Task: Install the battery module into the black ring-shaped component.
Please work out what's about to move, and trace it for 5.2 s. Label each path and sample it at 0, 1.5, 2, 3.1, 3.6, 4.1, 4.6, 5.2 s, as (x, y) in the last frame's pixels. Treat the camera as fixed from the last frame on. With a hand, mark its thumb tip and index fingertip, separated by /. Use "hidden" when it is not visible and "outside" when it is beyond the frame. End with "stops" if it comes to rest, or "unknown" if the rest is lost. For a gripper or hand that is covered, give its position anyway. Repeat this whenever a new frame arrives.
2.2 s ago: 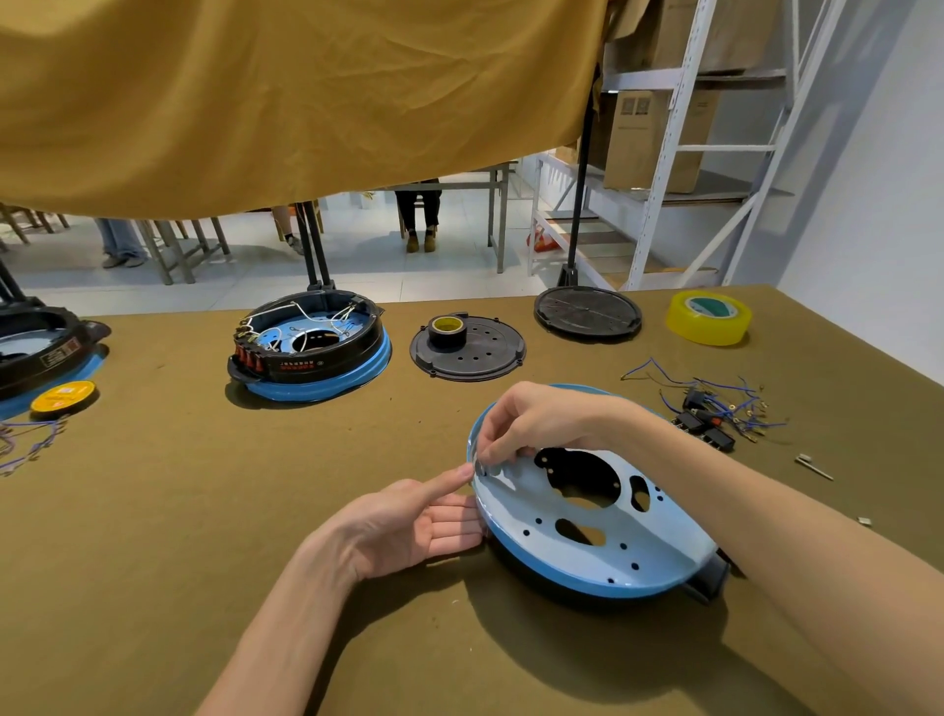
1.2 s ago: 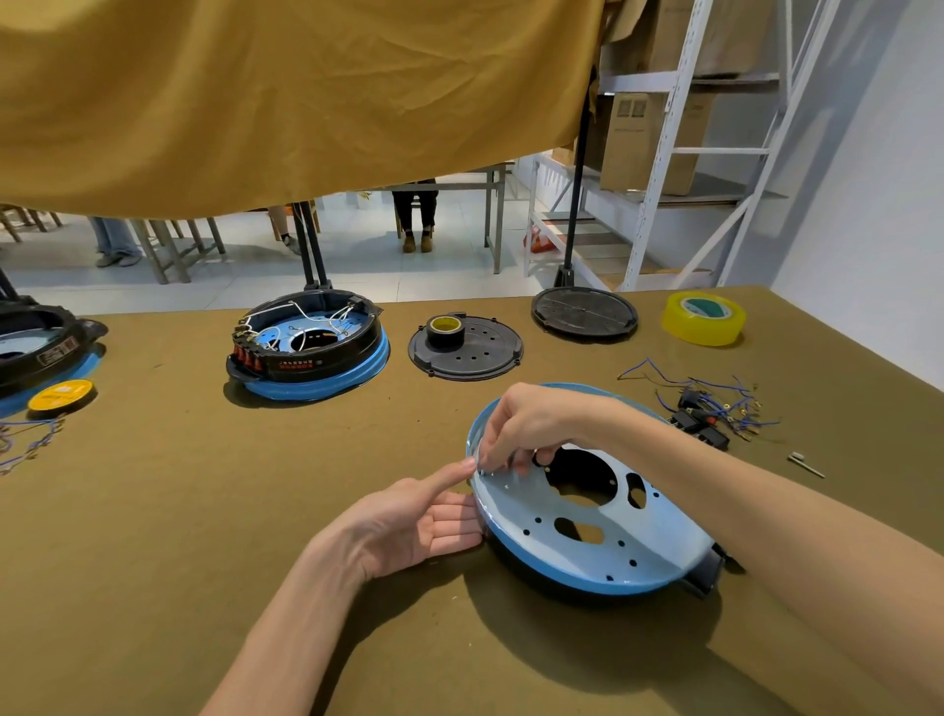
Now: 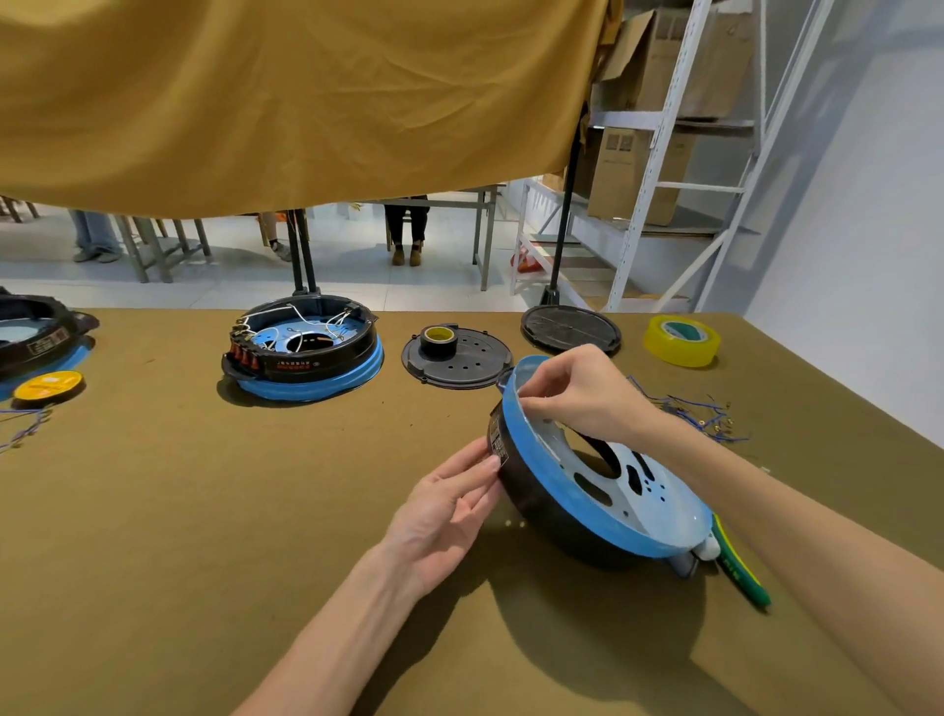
round blue pan with black ring housing: (597, 469) (568, 415) (563, 459) (577, 472) stops
left hand: (504, 471)/(501, 444) (515, 431)/(503, 385) (473, 433)/(486, 500) (505, 480)/(496, 528) stops
right hand: (515, 401)/(515, 404) (553, 366)/(539, 358) (493, 436)/(490, 440) (505, 476)/(504, 481) (498, 481)/(503, 485) (502, 483)/(510, 486) (508, 485)/(498, 475) (503, 479)/(500, 482)

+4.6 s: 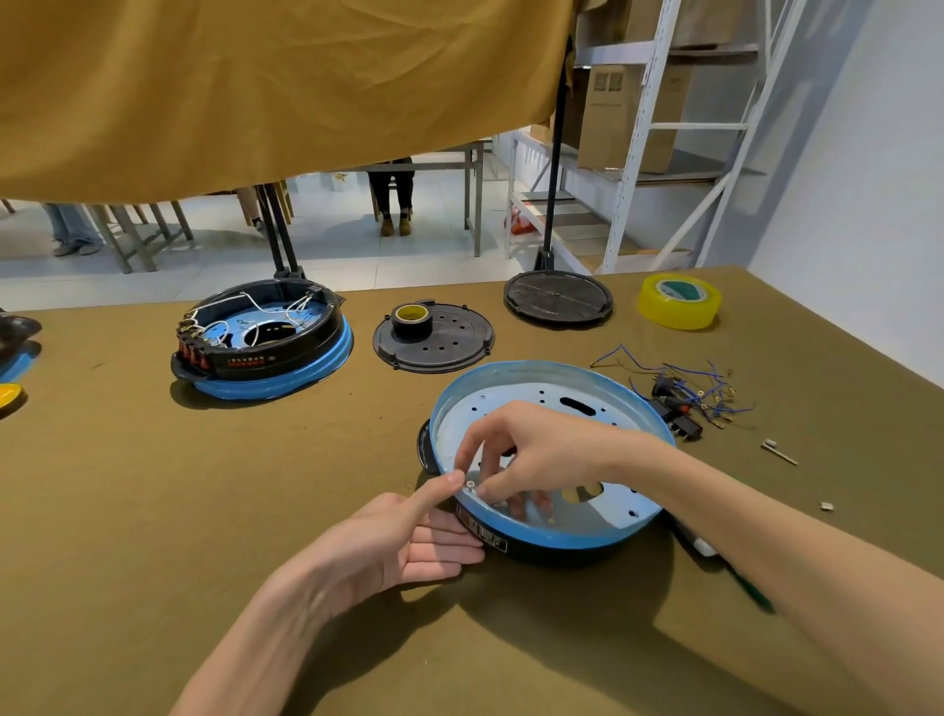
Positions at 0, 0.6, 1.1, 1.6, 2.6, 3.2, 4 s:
round blue pan with black ring housing: (550, 461) (552, 462) (550, 462) (553, 462) (554, 463) (533, 441) (541, 458)
gray and white screwdriver: (698, 540) (698, 540) (698, 540) (698, 540) (698, 540) (698, 540) (675, 326)
long metal screw: (470, 484) (469, 486) (468, 487) hidden hidden (446, 429) (446, 429)
left hand: (470, 481)/(469, 529) (473, 485)/(468, 530) (471, 481)/(467, 530) (472, 485)/(469, 533) (470, 485)/(469, 530) (463, 443)/(453, 477) (440, 421)/(445, 445)
right hand: (476, 489)/(465, 478) (471, 483)/(468, 486) (465, 478)/(455, 474) (464, 485)/(474, 481) (470, 485)/(470, 487) (647, 409)/(646, 411) (629, 313)/(664, 278)

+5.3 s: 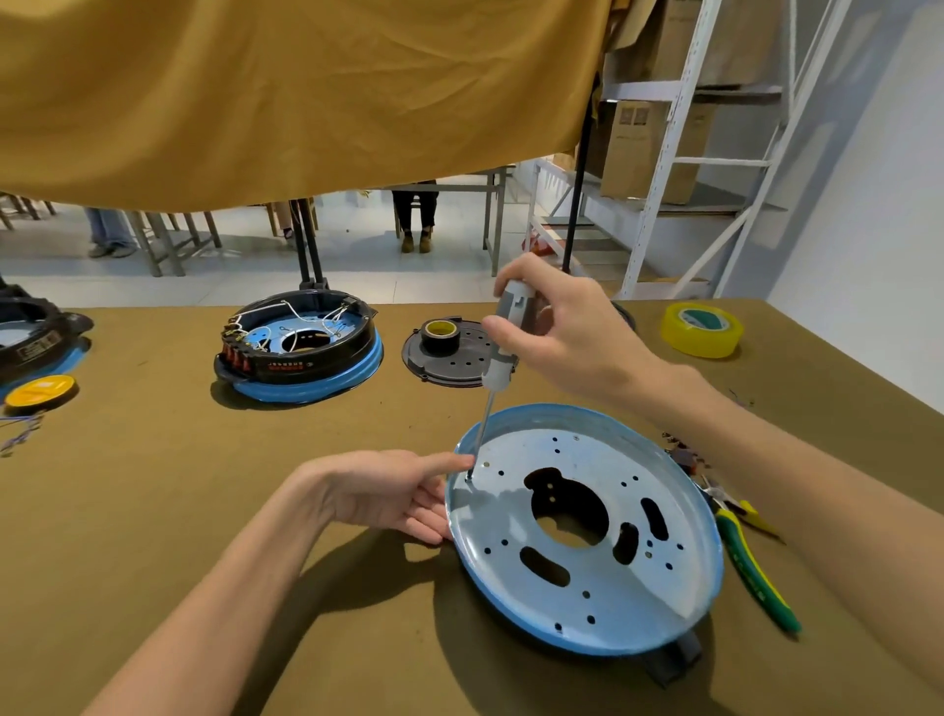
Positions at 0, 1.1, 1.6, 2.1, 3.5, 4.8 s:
gray and white screwdriver: (501, 354) (498, 389) (486, 374) (489, 377) (488, 382) (483, 387)
right hand: (485, 318)/(499, 294) (477, 344)/(483, 324) (473, 345)/(464, 310) (475, 350)/(462, 310) (439, 326)/(474, 317) (441, 343)/(458, 305)

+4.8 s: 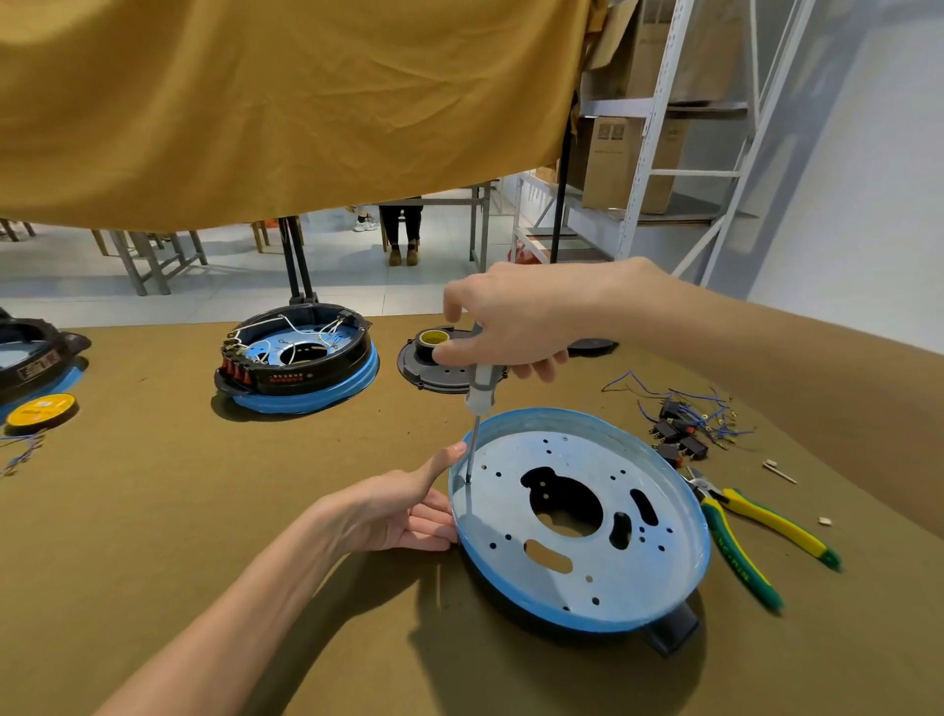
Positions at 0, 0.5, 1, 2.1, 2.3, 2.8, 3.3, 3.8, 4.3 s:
round blue pan with black ring housing: (580, 524) (580, 524) (580, 525) (579, 526) (579, 526) (578, 526) (550, 500) (537, 458) (537, 457)
gray and white screwdriver: (482, 387) (484, 390) (488, 392) (484, 386) (489, 384) (497, 389) (649, 419) (695, 500) (676, 497)
left hand: (469, 448)/(459, 516) (470, 445)/(459, 515) (473, 453)/(458, 515) (469, 449)/(461, 515) (468, 449)/(460, 514) (469, 444)/(461, 510) (446, 460)/(462, 479) (469, 452)/(455, 435) (467, 454)/(447, 428)
right hand: (441, 348)/(454, 313) (447, 353)/(467, 327) (450, 350)/(473, 334) (463, 370)/(477, 351) (475, 381)/(475, 351) (479, 387)/(489, 363) (618, 423)/(619, 424) (660, 470)/(686, 466) (764, 467)/(767, 459)

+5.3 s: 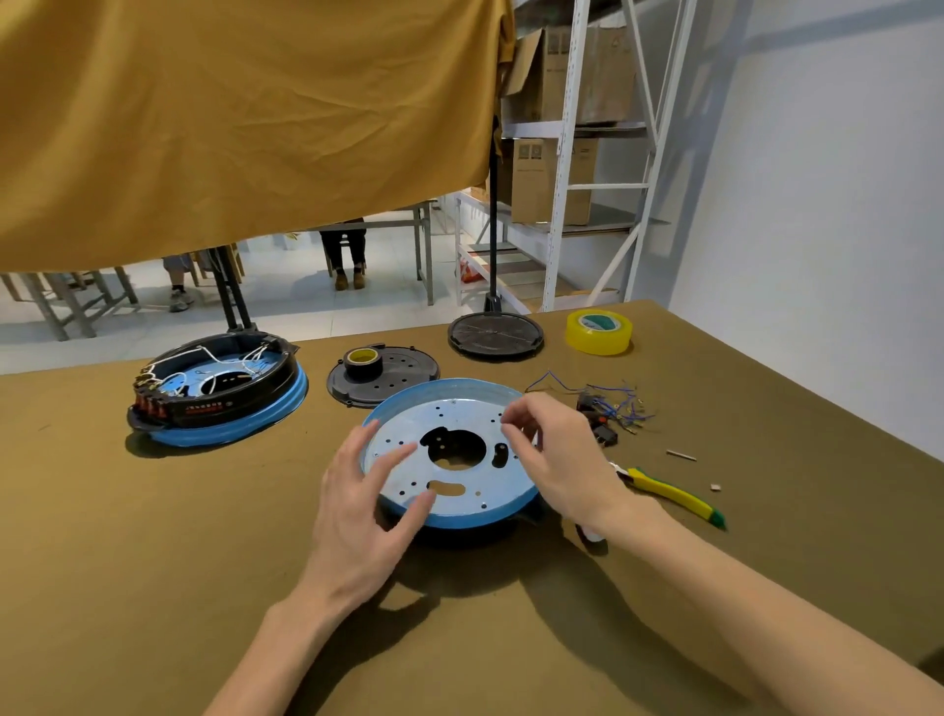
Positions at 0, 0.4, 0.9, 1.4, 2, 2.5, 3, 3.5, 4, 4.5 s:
round blue pan with black ring housing: (454, 461) (445, 446) (403, 416) (453, 481) (458, 485) (459, 485) (455, 485) (439, 446) (434, 379) (452, 451)
small square metal nut: hidden hidden (437, 402) (401, 409) (367, 417) (369, 414) hidden hidden hidden hidden
left hand: (432, 492)/(416, 441) (432, 495)/(423, 484) (334, 388)/(364, 418) (353, 458)/(385, 473) (359, 466)/(374, 455) (360, 465)/(373, 455) (359, 467)/(369, 456) (362, 433)/(356, 404) (425, 386)/(408, 328) (450, 498)/(446, 452)
right hand: (504, 426)/(500, 423) (499, 401)/(500, 394) (448, 388)/(451, 387) (409, 422)/(406, 421) (379, 412)/(373, 405) (376, 423)/(371, 404) (364, 426)/(367, 402) (384, 400)/(382, 368) (493, 348)/(467, 370) (479, 454)/(459, 514)

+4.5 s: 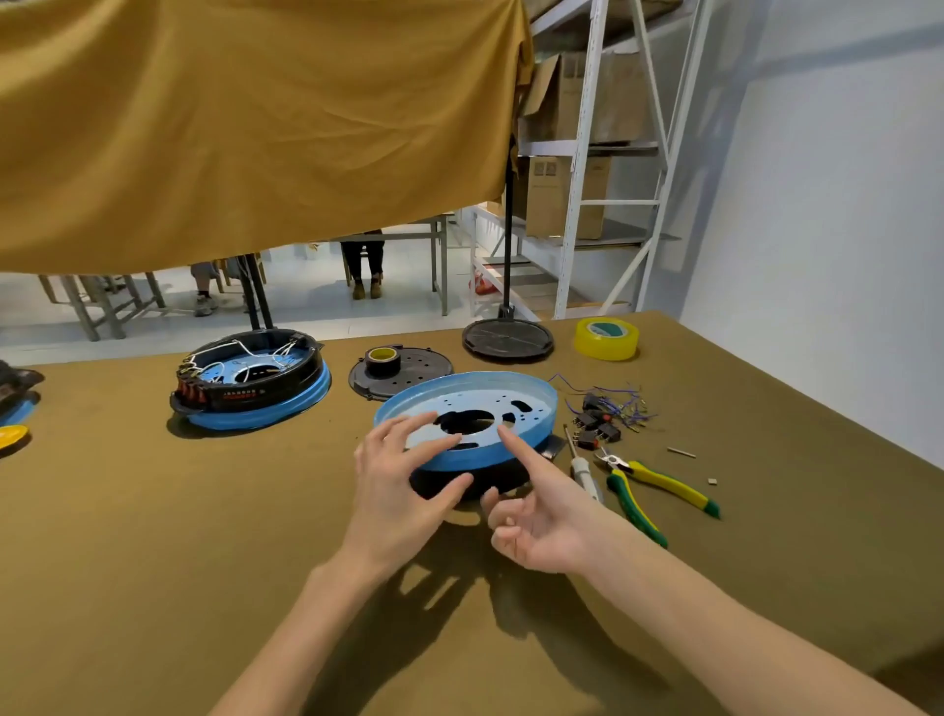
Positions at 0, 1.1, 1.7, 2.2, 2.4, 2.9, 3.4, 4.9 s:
round blue pan with black ring housing: (466, 431) (445, 432) (467, 431) (496, 437) (504, 436) (474, 434) (403, 420) (474, 448)
long metal screw: (681, 452) (681, 452) (681, 452) (661, 428) (652, 418) (630, 394) hidden (513, 343)
left hand: (464, 472)/(460, 431) (427, 450)/(438, 504) (431, 440)/(435, 488) (436, 426)/(427, 467) (439, 421)/(430, 465) (401, 409)/(399, 451) (333, 414)/(339, 452) (375, 425)/(393, 439)
right hand: (491, 431)/(471, 490) (448, 476)/(448, 499) (480, 465)/(474, 458) (622, 411)/(614, 410) (679, 447)/(674, 442) (632, 395)/(633, 395) (480, 422)/(477, 416) (521, 330)/(524, 321)

